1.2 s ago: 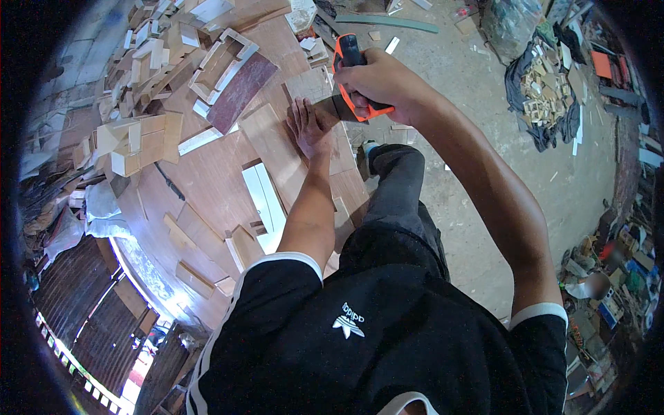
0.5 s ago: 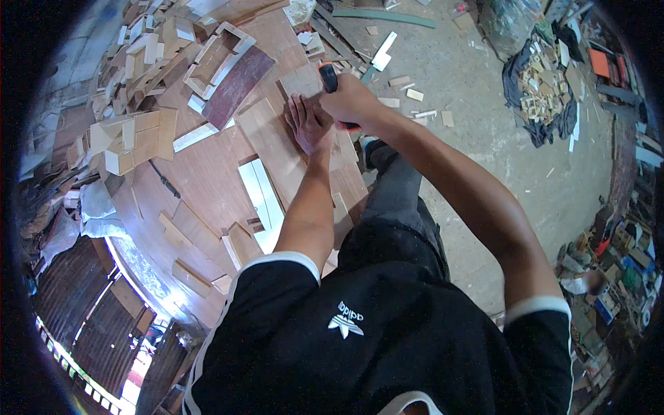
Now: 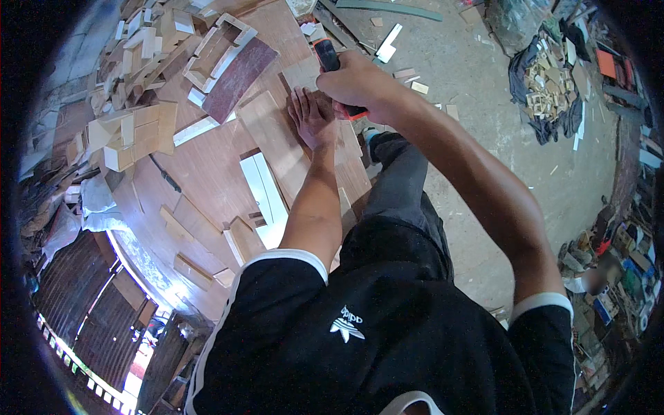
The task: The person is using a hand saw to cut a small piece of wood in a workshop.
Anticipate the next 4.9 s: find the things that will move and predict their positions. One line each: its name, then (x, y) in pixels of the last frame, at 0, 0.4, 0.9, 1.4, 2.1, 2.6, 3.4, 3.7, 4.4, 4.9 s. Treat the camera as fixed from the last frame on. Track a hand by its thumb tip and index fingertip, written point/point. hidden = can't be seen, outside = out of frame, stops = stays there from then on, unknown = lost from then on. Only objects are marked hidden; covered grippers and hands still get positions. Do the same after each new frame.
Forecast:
hand saw with orange and black handle: (332, 81) (330, 87) (328, 85) (327, 87) (337, 88) (337, 91) (330, 89) (326, 86) (335, 92) (338, 93)

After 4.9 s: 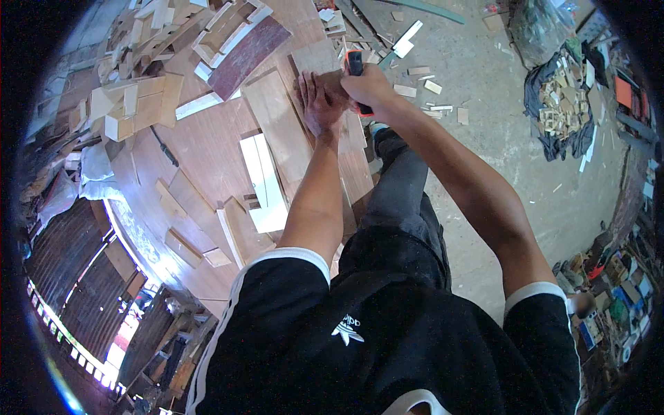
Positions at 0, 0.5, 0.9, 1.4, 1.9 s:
hand saw with orange and black handle: (349, 81) (351, 82) (340, 79) (470, 31) (446, 107)
left hand: (330, 89)/(316, 73) (334, 88)/(316, 72) (331, 90)/(317, 74) (325, 88)/(314, 72) (271, 99)/(275, 102)
right hand: (340, 81)/(341, 85) (342, 82)/(345, 84) (333, 84)/(334, 83) (503, 58)/(501, 55) (443, 116)/(450, 116)

